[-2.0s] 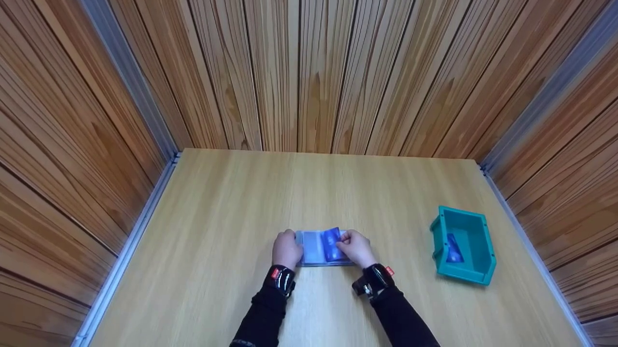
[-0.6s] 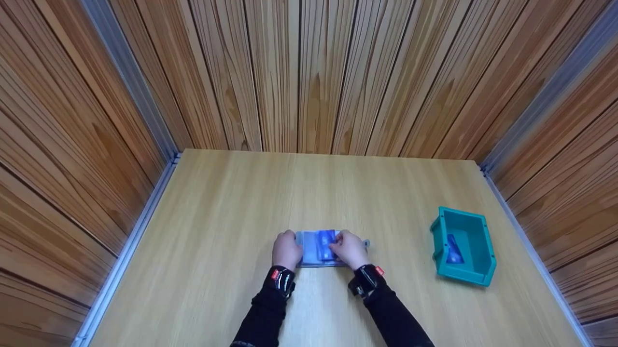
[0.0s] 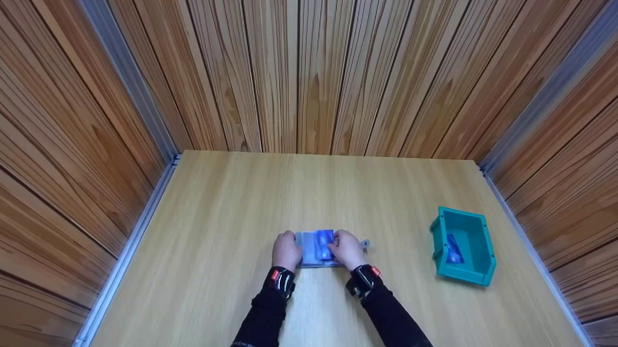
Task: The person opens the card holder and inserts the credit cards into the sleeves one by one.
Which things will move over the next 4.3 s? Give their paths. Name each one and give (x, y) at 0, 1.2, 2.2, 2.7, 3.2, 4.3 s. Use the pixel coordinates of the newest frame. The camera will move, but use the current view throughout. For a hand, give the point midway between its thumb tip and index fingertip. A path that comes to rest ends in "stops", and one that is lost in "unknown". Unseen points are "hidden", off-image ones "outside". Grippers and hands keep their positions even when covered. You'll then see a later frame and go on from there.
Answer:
blue credit card: (325, 245) (327, 247) (329, 247) (327, 247) (323, 247) (312, 249)

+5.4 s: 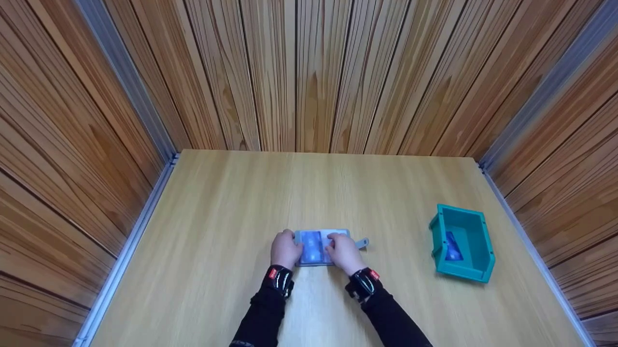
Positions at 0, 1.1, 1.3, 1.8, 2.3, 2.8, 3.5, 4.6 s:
right hand: (333, 243) (386, 231) (396, 231) (430, 230) (454, 231) (458, 236) (458, 245) (457, 247)

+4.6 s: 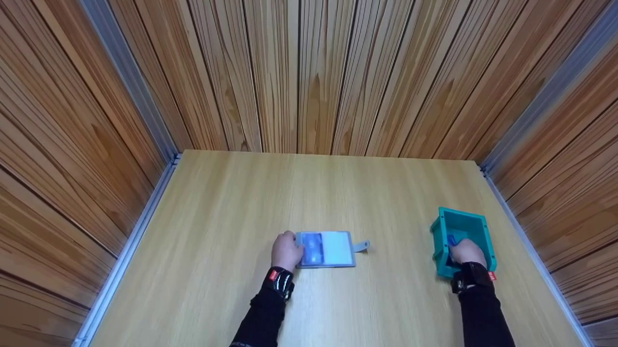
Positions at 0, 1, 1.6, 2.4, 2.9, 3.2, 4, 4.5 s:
blue credit card: (451, 242) (452, 242) (451, 242) (452, 241) (454, 246) (457, 245) (468, 231) (454, 220)
right hand: (458, 250) (458, 248) (459, 249) (460, 247) (466, 242) (472, 239) (485, 225) (469, 213)

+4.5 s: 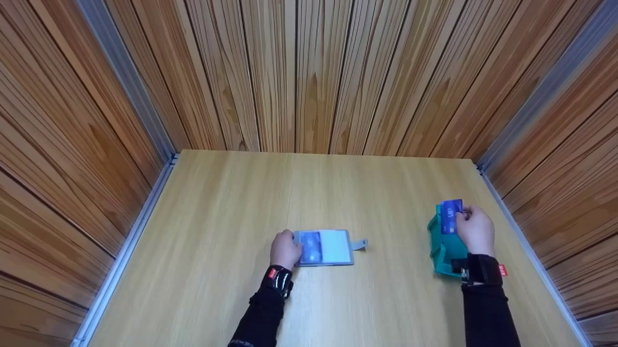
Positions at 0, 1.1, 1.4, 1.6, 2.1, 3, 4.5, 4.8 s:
blue credit card: (451, 217) (398, 212) (385, 213) (378, 215) (365, 218) (343, 229) (331, 232) (328, 233)
left hand: (303, 243) (303, 243) (303, 243) (302, 243) (302, 243) (301, 243) (318, 227) (322, 228)
right hand: (465, 211) (412, 207) (399, 208) (391, 210) (377, 214) (356, 224) (343, 228) (341, 229)

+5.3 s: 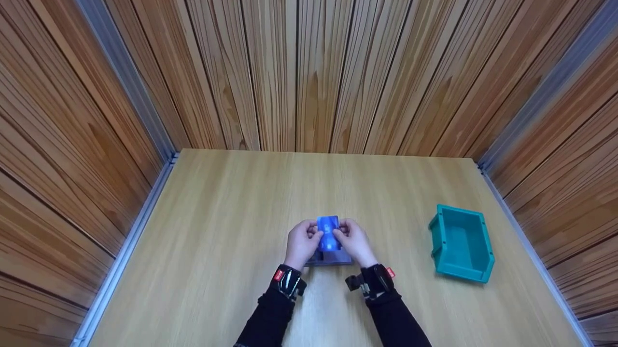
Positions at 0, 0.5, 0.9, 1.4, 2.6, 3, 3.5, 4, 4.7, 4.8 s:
blue credit card: (328, 233) (326, 235) (325, 236) (319, 240) (313, 244) stops
left hand: (325, 229) (325, 230) (323, 231) (317, 234) (311, 238) (310, 238) (308, 238) (311, 238) stops
right hand: (340, 229) (338, 233) (342, 232) (354, 233) (346, 244) stops

